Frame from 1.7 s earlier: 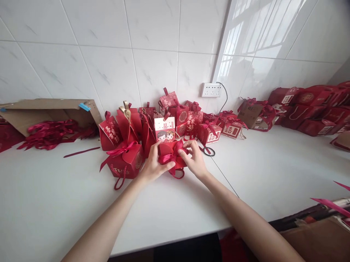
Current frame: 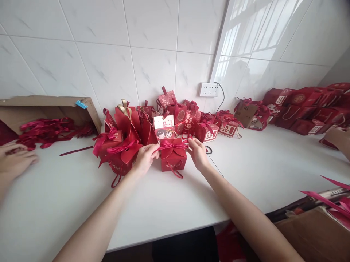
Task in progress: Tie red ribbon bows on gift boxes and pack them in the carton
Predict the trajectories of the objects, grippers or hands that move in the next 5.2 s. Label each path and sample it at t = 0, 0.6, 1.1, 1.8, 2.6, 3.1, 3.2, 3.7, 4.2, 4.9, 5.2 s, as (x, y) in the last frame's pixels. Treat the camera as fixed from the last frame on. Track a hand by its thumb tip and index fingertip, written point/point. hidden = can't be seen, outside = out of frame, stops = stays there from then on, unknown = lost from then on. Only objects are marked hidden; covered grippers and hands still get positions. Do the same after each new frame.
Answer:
red gift box with ribbon: (173, 156) (176, 159) (173, 159) (169, 184) (173, 194) (180, 208) (181, 212) (180, 228) (176, 226) (179, 232) (180, 232)
left hand: (161, 146)/(150, 157) (152, 144)/(150, 149) (119, 110)/(119, 120) (127, 92)/(131, 101) (166, 177)/(163, 171) (167, 209)/(151, 214) (167, 208)/(154, 213) (166, 208)/(146, 229) (160, 204)/(149, 217) (163, 203)/(152, 218) (161, 212)/(162, 217)
right hand: (189, 139)/(191, 146) (200, 136)/(202, 142) (212, 121)/(213, 127) (196, 92)/(199, 107) (174, 185)/(184, 183) (186, 187)/(194, 178) (188, 189)/(197, 180) (191, 214)/(214, 205) (198, 205)/(201, 211) (192, 207)/(188, 214) (184, 202)/(179, 208)

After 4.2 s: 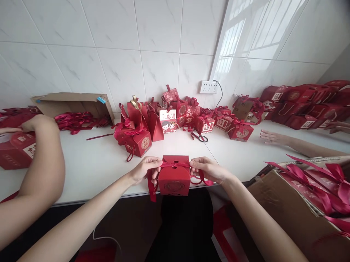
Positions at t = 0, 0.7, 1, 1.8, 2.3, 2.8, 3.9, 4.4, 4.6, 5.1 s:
left hand: (165, 162)/(158, 172) (167, 162)/(160, 172) (166, 164)/(166, 170) (159, 165)/(165, 163) (171, 154)/(171, 156) (173, 149)/(174, 150) (171, 162)/(173, 158) (174, 156)/(172, 160) stops
right hand: (189, 163)/(192, 170) (184, 157)/(182, 165) (180, 157)/(177, 165) (177, 157)/(173, 159) (175, 157)/(174, 154) (175, 158)/(173, 161) (176, 157)/(180, 159) stops

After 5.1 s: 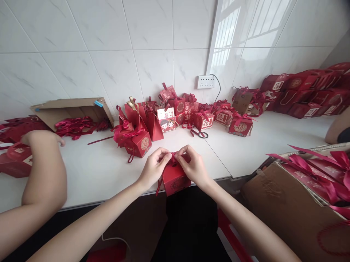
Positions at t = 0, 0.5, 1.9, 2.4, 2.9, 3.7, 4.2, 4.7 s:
left hand: (172, 153)/(170, 158) (172, 155)/(171, 160) (168, 161)/(161, 169) (169, 164)/(164, 172) (165, 163)/(161, 171) (164, 168)/(165, 168) (164, 169)/(176, 165) (176, 164)/(177, 167)
right hand: (176, 155)/(179, 158) (177, 156)/(177, 158) (192, 163)/(183, 166) (183, 161)/(193, 173) (183, 159)/(192, 168) (167, 160)/(165, 163) (172, 144)/(173, 147) (188, 153)/(197, 161)

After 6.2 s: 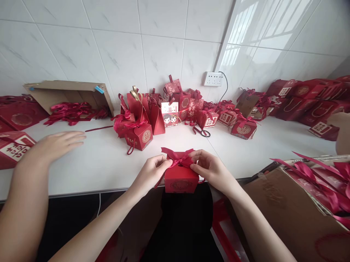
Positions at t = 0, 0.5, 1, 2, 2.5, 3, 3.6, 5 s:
red gift box with ribbon: (181, 174) (181, 173) (182, 173) (177, 169) (175, 173) (174, 172) (169, 170) (169, 174)
left hand: (172, 159)/(163, 169) (172, 160)/(165, 170) (172, 161)/(161, 168) (165, 162)/(158, 152) (169, 160)/(169, 154) (157, 162)/(156, 157) (173, 188)/(179, 182) (170, 161)/(173, 161)
right hand: (190, 163)/(190, 158) (187, 161)/(199, 172) (196, 158)/(203, 169) (203, 161)/(198, 160) (192, 165)/(192, 171) (177, 184)/(183, 148) (172, 187)/(173, 165) (176, 180)/(166, 175)

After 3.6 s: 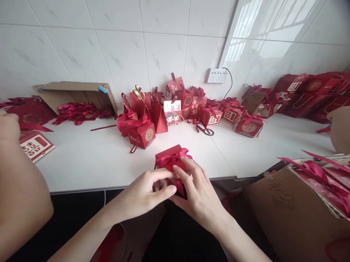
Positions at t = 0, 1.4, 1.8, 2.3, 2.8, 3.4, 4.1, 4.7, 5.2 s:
red gift box with ribbon: (172, 169) (171, 172) (169, 176) (176, 169) (177, 168) stops
left hand: (176, 187)/(182, 181) (173, 160)/(176, 160) (173, 162)/(177, 163) (173, 157)/(174, 160) (175, 158)/(174, 161) (176, 158)/(175, 160) (163, 145)/(160, 147) (164, 154)/(155, 165) (164, 154)/(158, 166)
right hand: (174, 186)/(175, 164) (178, 178)/(169, 174) (179, 182)/(170, 176) (182, 176)/(173, 177) (181, 178)/(174, 181) (191, 148)/(195, 163) (202, 143)/(203, 155) (183, 149)/(190, 159) (190, 148)/(194, 159)

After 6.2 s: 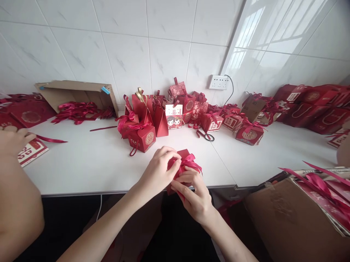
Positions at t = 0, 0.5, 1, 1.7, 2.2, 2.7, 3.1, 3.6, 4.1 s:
left hand: (177, 160)/(179, 161) (182, 164)/(181, 165) (181, 164)/(181, 166) (182, 165)/(183, 167) (181, 165)/(182, 167) (172, 155)/(163, 166) (169, 159)/(163, 171) (168, 160)/(159, 172) (173, 159)/(169, 165)
right hand: (179, 185)/(171, 183) (176, 191)/(176, 196) (176, 196)/(178, 199) (203, 163)/(203, 178) (205, 175)/(213, 191) (188, 150)/(200, 162) (191, 154)/(197, 165) (198, 159)/(199, 162) (185, 185)/(195, 151)

